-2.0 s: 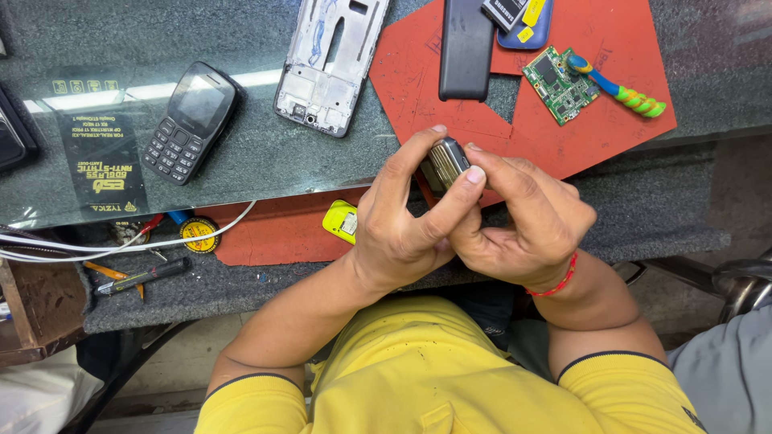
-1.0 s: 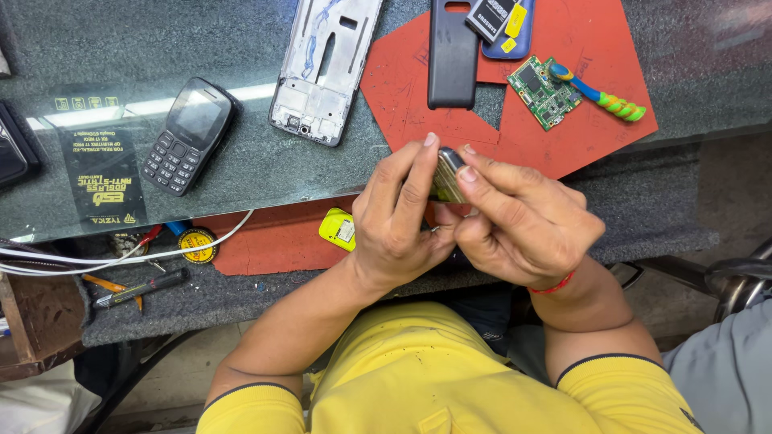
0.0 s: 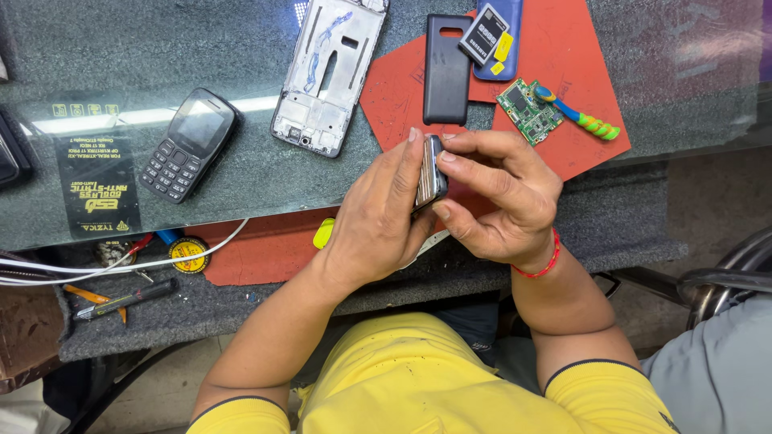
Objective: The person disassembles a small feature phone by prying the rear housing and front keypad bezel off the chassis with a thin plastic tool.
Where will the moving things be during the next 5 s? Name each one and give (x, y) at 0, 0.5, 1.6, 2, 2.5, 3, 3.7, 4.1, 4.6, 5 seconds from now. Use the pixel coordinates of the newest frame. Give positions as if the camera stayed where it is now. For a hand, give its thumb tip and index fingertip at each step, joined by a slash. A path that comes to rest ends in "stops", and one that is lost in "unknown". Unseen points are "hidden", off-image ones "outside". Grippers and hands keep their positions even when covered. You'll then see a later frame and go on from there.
black feature phone body: (434, 172) (414, 205) (383, 165) (398, 155) (390, 158) (390, 151) (393, 150) (393, 146) (396, 149) (401, 155)
front keypad bezel: (425, 177) hidden hidden (392, 162) (385, 163) (387, 157) (387, 157) (387, 153) (391, 155) (395, 161)
left hand: (442, 213)/(415, 130) (393, 209)/(406, 208) (395, 194)/(339, 111) (427, 216)/(348, 115) (422, 211)/(357, 117) (429, 207)/(367, 107) (435, 203)/(367, 105) (434, 198)/(370, 105) (437, 201)/(372, 105) (435, 215)/(374, 108)
right hand: (433, 201)/(445, 156) (439, 213)/(440, 138) (410, 183)/(432, 165) (406, 190)/(429, 172) (453, 204)/(431, 178) (429, 195)/(421, 177) (428, 188)/(426, 176) (430, 186)/(423, 178) (435, 188)/(434, 171) (433, 201)/(433, 175)

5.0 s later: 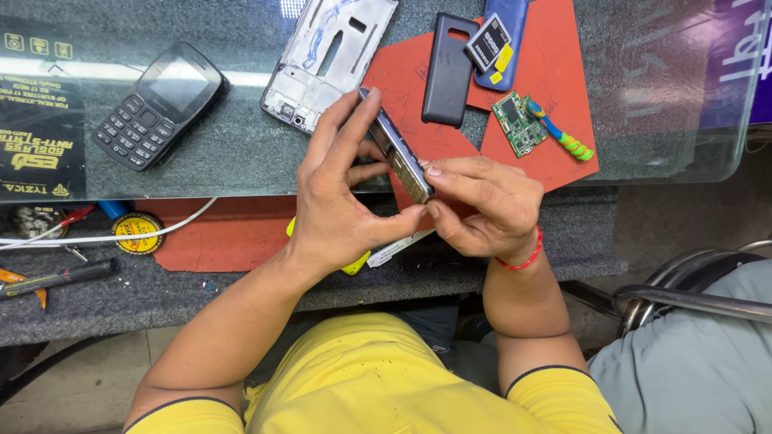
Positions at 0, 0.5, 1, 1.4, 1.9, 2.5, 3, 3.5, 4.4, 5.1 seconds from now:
black feature phone body: (401, 146) (407, 171) (416, 208) (416, 212) (416, 213) (417, 209) (422, 210) (425, 211) (414, 219) (385, 153)
front keypad bezel: (393, 151) (398, 174) (409, 210) (411, 215) (410, 215) (410, 211) (416, 212) (419, 213) (403, 222) (370, 165)
left hand: (426, 211)/(378, 92) (412, 236)/(397, 109) (405, 276)/(428, 156) (412, 273)/(417, 161) (418, 271)/(419, 162) (421, 266)/(418, 158) (432, 270)/(416, 163) (437, 268)/(415, 166) (402, 273)/(419, 150) (438, 215)/(314, 96)
right hand: (428, 195)/(434, 169) (437, 197)/(448, 178) (418, 235)/(450, 233) (431, 244)/(455, 239) (427, 236)/(454, 243) (433, 232)/(452, 242) (428, 229)/(456, 240) (427, 222)/(461, 235) (395, 218)/(434, 200) (430, 226)/(419, 138)

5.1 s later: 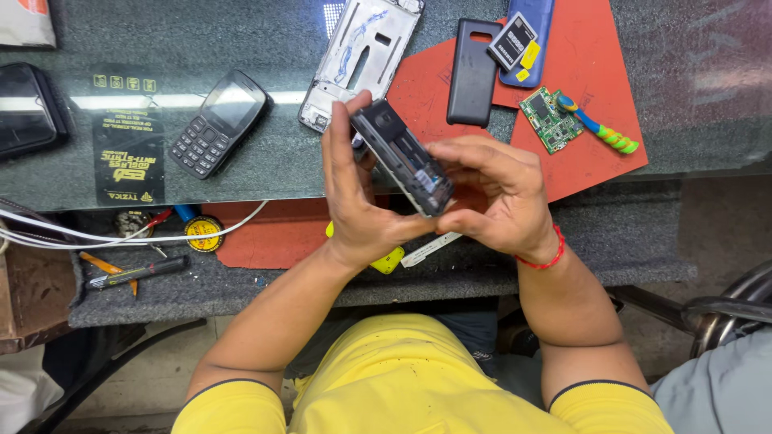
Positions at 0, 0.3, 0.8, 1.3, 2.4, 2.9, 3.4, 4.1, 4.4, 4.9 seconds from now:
black feature phone body: (402, 158) (420, 140) (417, 160) (416, 157) (424, 158) (427, 165) (440, 169) (442, 169) (447, 171) (459, 183)
front keypad bezel: (388, 169) hidden hidden hidden hidden (412, 176) (420, 182) (427, 186) (409, 178) (428, 189)
left hand: (455, 217)/(339, 110) (443, 204)/(342, 108) (421, 193)/(397, 111) (423, 186)/(396, 110) (423, 190)/(376, 94) (407, 179)/(401, 103) (412, 175)/(416, 100) (432, 199)/(397, 104) (450, 209)/(429, 140) (458, 218)/(443, 154)
right hand: (442, 224)/(433, 144) (440, 200)/(451, 147) (448, 216)/(457, 157) (448, 210)/(456, 162) (448, 213)/(464, 160) (442, 228)/(462, 169) (455, 235)/(475, 177) (437, 216)/(463, 149) (459, 205)/(458, 140) (465, 211)/(458, 149)

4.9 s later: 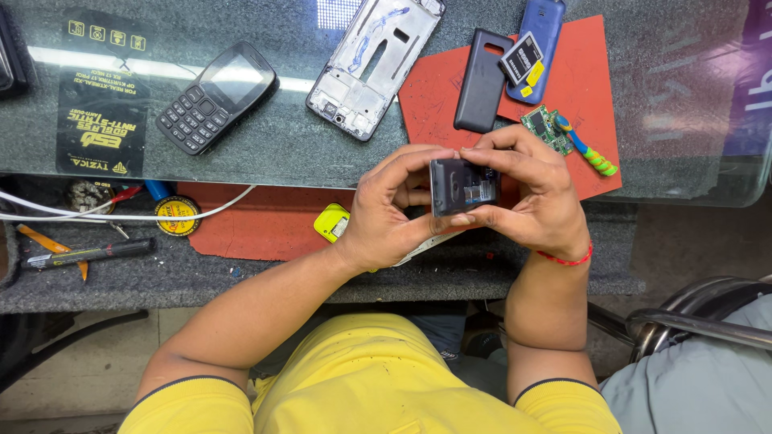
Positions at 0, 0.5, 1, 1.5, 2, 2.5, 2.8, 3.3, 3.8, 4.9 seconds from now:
black feature phone body: (466, 187) (457, 191) (420, 201) (421, 210) (441, 208) (449, 194) (436, 164) (449, 177) (456, 189) (459, 175)
left hand: (462, 221)/(452, 156) (447, 223)/(448, 144) (399, 166)/(447, 145) (390, 168)/(441, 161) (419, 196)/(447, 153) (435, 220)/(421, 135) (431, 194)/(398, 109) (450, 213)/(431, 147) (456, 213)/(447, 158) (424, 197)/(423, 122)
right hand: (467, 215)/(468, 153) (468, 248)/(473, 163) (515, 163)/(530, 159) (442, 223)/(480, 167) (448, 209)/(483, 158) (456, 236)/(481, 147) (448, 203)/(465, 154) (468, 204)/(477, 158) (463, 208)/(471, 152) (458, 211)/(471, 151)

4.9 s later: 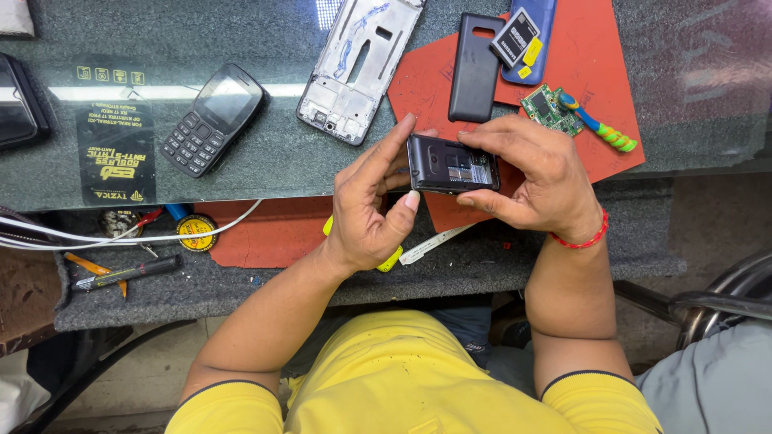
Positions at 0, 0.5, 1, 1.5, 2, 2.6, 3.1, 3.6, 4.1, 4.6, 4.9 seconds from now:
black feature phone body: (454, 165) (455, 166) (459, 172) (465, 178) (468, 171) (472, 168) (470, 162) (463, 168) (459, 166) (474, 150) (505, 127)
front keypad bezel: (439, 189) (439, 190) (424, 178) (429, 183) (427, 180) (440, 184) (441, 182) (434, 185) (436, 180) (438, 177) (410, 186)
left hand: (416, 192)/(409, 115) (412, 192)/(411, 120) (424, 201)/(422, 134) (425, 209)/(427, 135) (423, 199)/(430, 134) (434, 201)/(423, 131) (431, 195)/(419, 132) (429, 194)/(410, 135) (428, 191)/(407, 142) (419, 187)/(402, 133) (357, 164)/(398, 128)
right hand: (460, 202)/(466, 139) (458, 198)/(468, 138) (443, 205)/(456, 143) (447, 205)/(466, 145) (460, 191)/(469, 134) (467, 206)/(471, 137) (470, 204)/(464, 138) (455, 200)/(471, 151) (452, 188)/(468, 155) (475, 162)/(489, 144) (517, 142)/(519, 124)

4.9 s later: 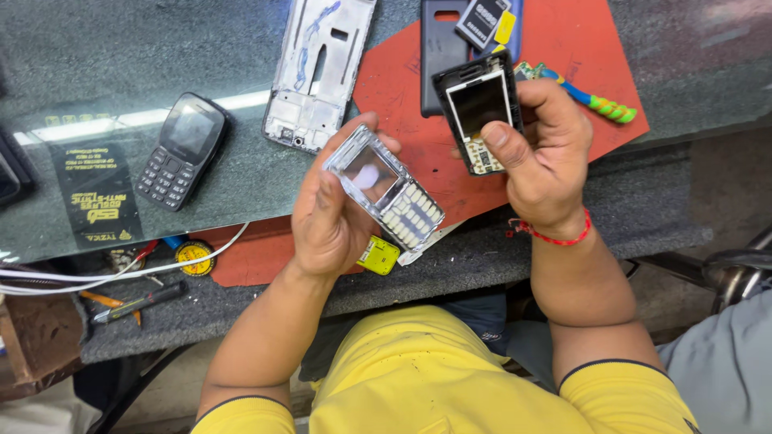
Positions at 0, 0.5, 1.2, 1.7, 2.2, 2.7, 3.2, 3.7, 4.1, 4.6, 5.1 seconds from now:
black feature phone body: (480, 113) (427, 142) (426, 141) (410, 150) (401, 158) (383, 171) (384, 193) (371, 183) (376, 159) (413, 138) (435, 135)
front keypad bezel: (384, 189) (352, 180) (350, 182) (367, 182) (374, 184) (379, 197) (372, 206) (359, 194) (359, 186) (368, 195) (384, 204)
left hand: (321, 175)/(367, 127) (294, 162)/(354, 119) (289, 162)/(348, 121) (314, 168)/(338, 114) (331, 164)/(333, 118) (346, 178)/(345, 130) (339, 171)/(349, 131) (330, 167)/(328, 130) (325, 164)/(320, 123) (334, 177)/(330, 127) (360, 189)/(359, 144)
right hand: (493, 129)/(496, 107) (446, 147)/(429, 123) (425, 151)/(430, 119) (408, 160)/(418, 121) (402, 165)/(412, 142) (399, 184)/(395, 160) (376, 272)/(377, 177) (384, 228)/(385, 171) (415, 188)/(394, 152) (438, 167)/(436, 114) (424, 162)/(455, 108)

